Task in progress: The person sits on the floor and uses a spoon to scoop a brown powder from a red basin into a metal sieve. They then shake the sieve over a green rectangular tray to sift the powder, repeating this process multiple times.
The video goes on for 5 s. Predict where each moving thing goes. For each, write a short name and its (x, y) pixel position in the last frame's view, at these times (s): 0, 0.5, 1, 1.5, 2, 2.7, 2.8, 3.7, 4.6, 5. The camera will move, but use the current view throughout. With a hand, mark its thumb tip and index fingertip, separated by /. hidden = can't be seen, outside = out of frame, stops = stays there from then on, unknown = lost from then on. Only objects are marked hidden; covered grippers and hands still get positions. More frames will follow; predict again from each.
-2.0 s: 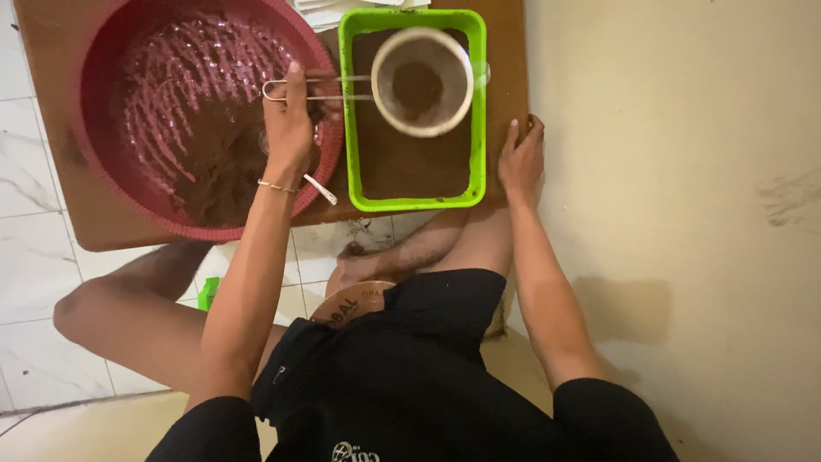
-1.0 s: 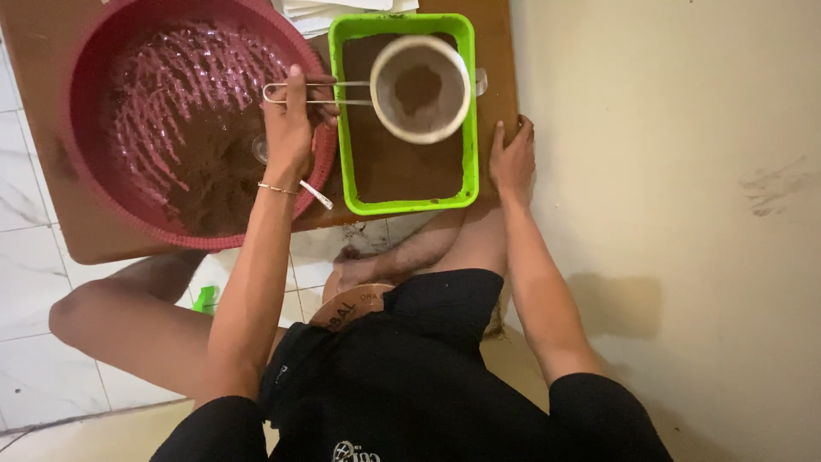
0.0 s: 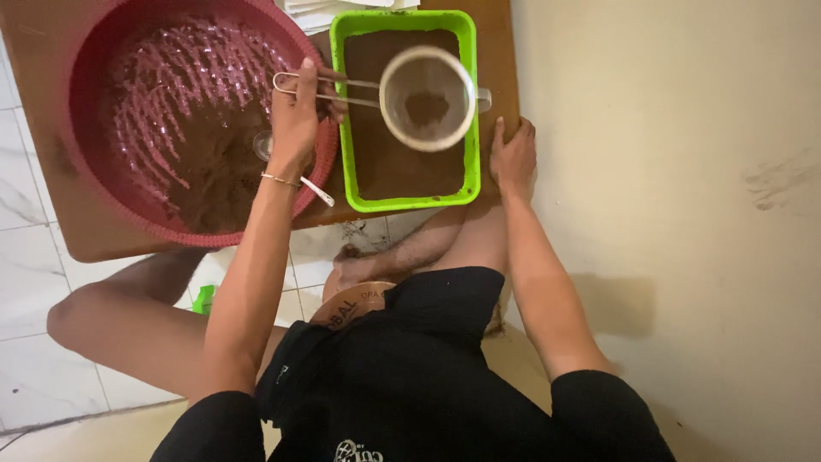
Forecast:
metal sieve with wire handle: (418, 98) (426, 93) (426, 133) (411, 139) (400, 107) (390, 77) (401, 95) (136, 155) (56, 165) (65, 172)
metal spoon: (304, 181) (304, 181) (304, 181) (304, 181) (304, 181) (304, 181) (304, 181) (304, 181) (143, 23) (155, 88)
left hand: (310, 63)/(342, 80) (318, 66)/(351, 80) (318, 97)/(351, 109) (306, 95)/(340, 110) (295, 57)/(323, 81) (282, 46)/(314, 63) (287, 83)/(304, 92) (22, 208)/(83, 205) outside/(19, 206) outside/(18, 214)
right hand: (502, 121)/(519, 121) (501, 121)/(518, 122) (503, 114)/(519, 115) (503, 115)/(519, 119) (505, 124)/(523, 121) (508, 121)/(527, 121) (515, 120)/(533, 114) (301, 184)/(329, 152) (220, 27)/(233, 22) (204, 72)/(202, 66)

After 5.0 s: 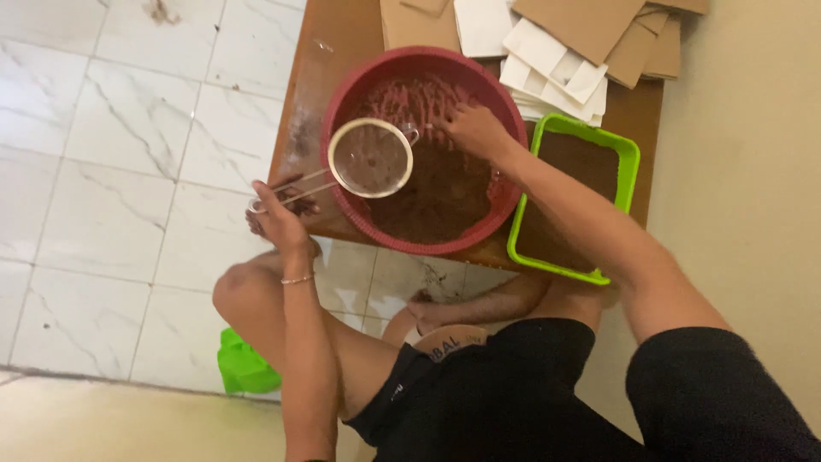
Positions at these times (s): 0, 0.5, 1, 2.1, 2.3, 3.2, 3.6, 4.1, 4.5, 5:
metal sieve with wire handle: (364, 160) (354, 145) (360, 142) (367, 142) (372, 148) (373, 144) (391, 143) (416, 153) (419, 155) (423, 154)
metal spoon: (436, 127) (430, 152) (423, 178) (446, 89) (433, 83) (455, 180) (474, 185) (467, 159) (446, 147) (461, 154)
left hand: (251, 182)/(299, 175) (236, 192)/(281, 173) (240, 193)/(287, 169) (252, 190)/(298, 171) (253, 185)/(300, 168) (261, 177)/(295, 169) (278, 169)/(312, 164) (314, 164)/(351, 157) (316, 168)/(355, 159) (321, 168)/(359, 159)
right hand: (448, 127)/(445, 121) (423, 115)/(429, 114) (460, 180)/(441, 176) (465, 108)/(461, 94) (455, 103)/(447, 86) (488, 187)/(481, 190) (503, 190)/(497, 195) (498, 175)/(491, 175) (477, 172)/(470, 161) (484, 175)/(477, 165)

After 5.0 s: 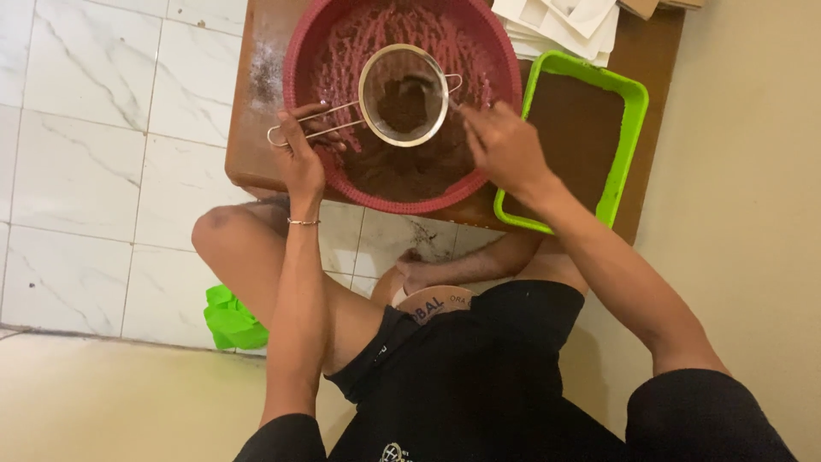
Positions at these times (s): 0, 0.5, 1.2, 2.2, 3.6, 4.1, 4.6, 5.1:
metal sieve with wire handle: (396, 98) (393, 105) (403, 101) (412, 93) (395, 109) (367, 98) (374, 95) (368, 98)
metal spoon: (443, 98) (421, 115) (426, 114) (476, 128) (465, 148) (456, 149) (451, 170) (470, 151)
left hand: (277, 114)/(325, 104) (280, 113)/(328, 103) (304, 108)/(350, 116) (296, 99)/(325, 118) (286, 160)/(321, 167) (265, 161)/(292, 150) (259, 156)/(295, 139) (265, 156)/(301, 151)
right hand: (469, 122)/(461, 111) (460, 140)/(448, 128) (458, 150)/(446, 134) (503, 153)/(489, 146) (563, 228)/(571, 218) (458, 191)/(479, 170) (464, 197)/(462, 189) (499, 180)/(492, 171)

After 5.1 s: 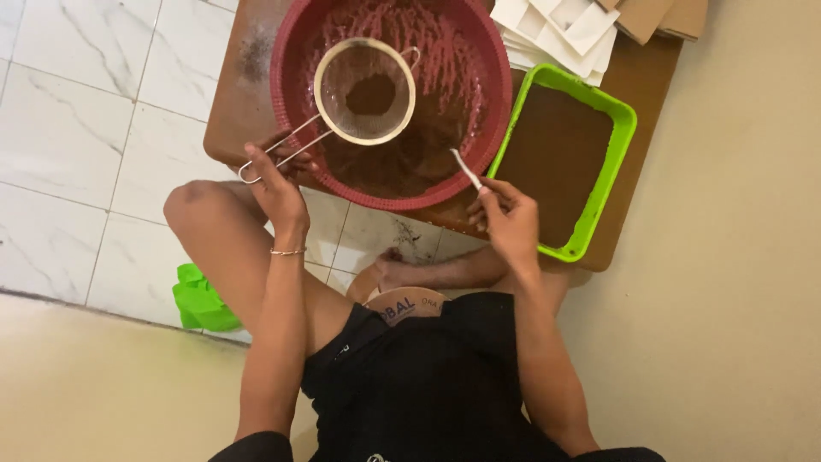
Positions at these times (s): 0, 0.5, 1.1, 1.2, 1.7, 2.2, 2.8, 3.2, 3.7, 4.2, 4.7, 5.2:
metal sieve with wire handle: (358, 96) (393, 121) (391, 113) (392, 124) (374, 118) (377, 126) (375, 117) (382, 118) (382, 114) (388, 120) (378, 101) (367, 90)
metal spoon: (459, 160) (424, 121) (423, 126) (423, 124) (434, 124) (429, 133) (427, 128) (432, 125) (433, 121) (432, 128) (432, 186) (432, 186)
left hand: (245, 145)/(284, 143) (277, 153)/(319, 140) (272, 148)/(324, 148) (283, 146)/(333, 152) (278, 164)/(314, 148) (261, 152)/(298, 146) (258, 149)/(292, 149) (262, 148)/(299, 141) (269, 149)/(303, 152) (273, 154)/(308, 150) (274, 154)/(321, 149) (272, 156)/(301, 144)
right hand: (486, 192)/(481, 182) (455, 164)/(450, 146) (461, 167)/(453, 153) (462, 168)/(453, 152) (468, 177)/(464, 159) (464, 176)/(461, 158) (465, 177)/(461, 158) (470, 176)/(465, 157) (472, 176)/(469, 157) (465, 180)/(465, 163) (445, 247)/(468, 222) (578, 320)/(556, 313)

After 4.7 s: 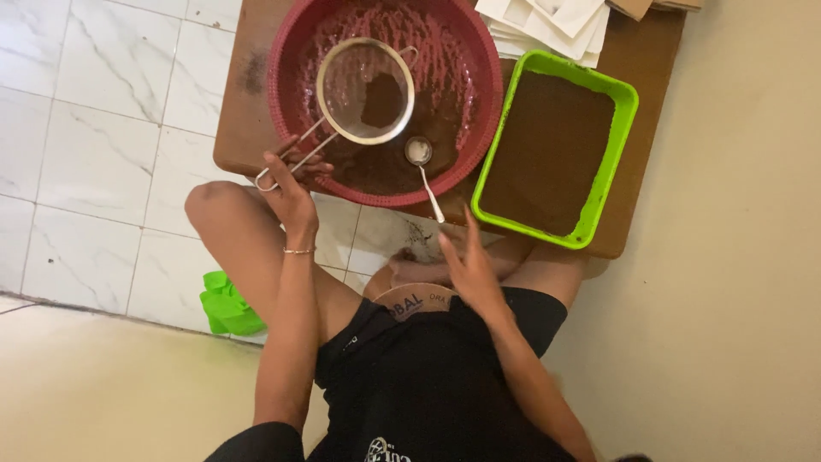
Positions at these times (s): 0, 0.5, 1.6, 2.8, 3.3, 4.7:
metal sieve with wire handle: (359, 96) (352, 88) (347, 99) (556, 153) (576, 124) (579, 166)
left hand: (264, 153)/(309, 147) (266, 157)/(294, 145) (249, 161)/(285, 150) (470, 138)/(487, 156) (496, 85)/(508, 98) (547, 83)/(542, 113)
right hand: (438, 235)/(463, 210) (590, 306)/(567, 301) (571, 337)/(547, 334) (610, 206)/(610, 214) (605, 209)/(608, 214) (602, 212)/(604, 217)

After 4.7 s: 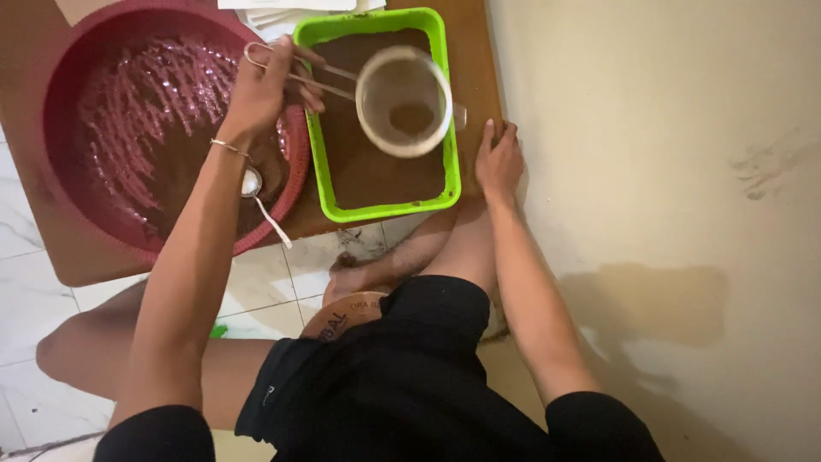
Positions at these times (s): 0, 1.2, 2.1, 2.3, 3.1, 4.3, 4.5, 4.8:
metal sieve with wire handle: (396, 100) (350, 88) (337, 89) (348, 89) (355, 64) outside outside outside
metal spoon: (262, 205) (262, 205) (262, 205) (262, 205) (262, 205) (151, 137) (108, 82) (175, 104)
left hand: (291, 36)/(322, 67) (228, 58)/(267, 79) (221, 68)/(256, 85) (227, 63)/(265, 81) (234, 56)/(275, 65) outside outside outside
right hand: (489, 125)/(501, 127) (491, 124)/(505, 125) (493, 121)/(506, 123) (493, 122)/(505, 125) (488, 123)/(501, 126) (220, 148)/(240, 150) (178, 80)/(188, 70) (220, 98)/(215, 90)

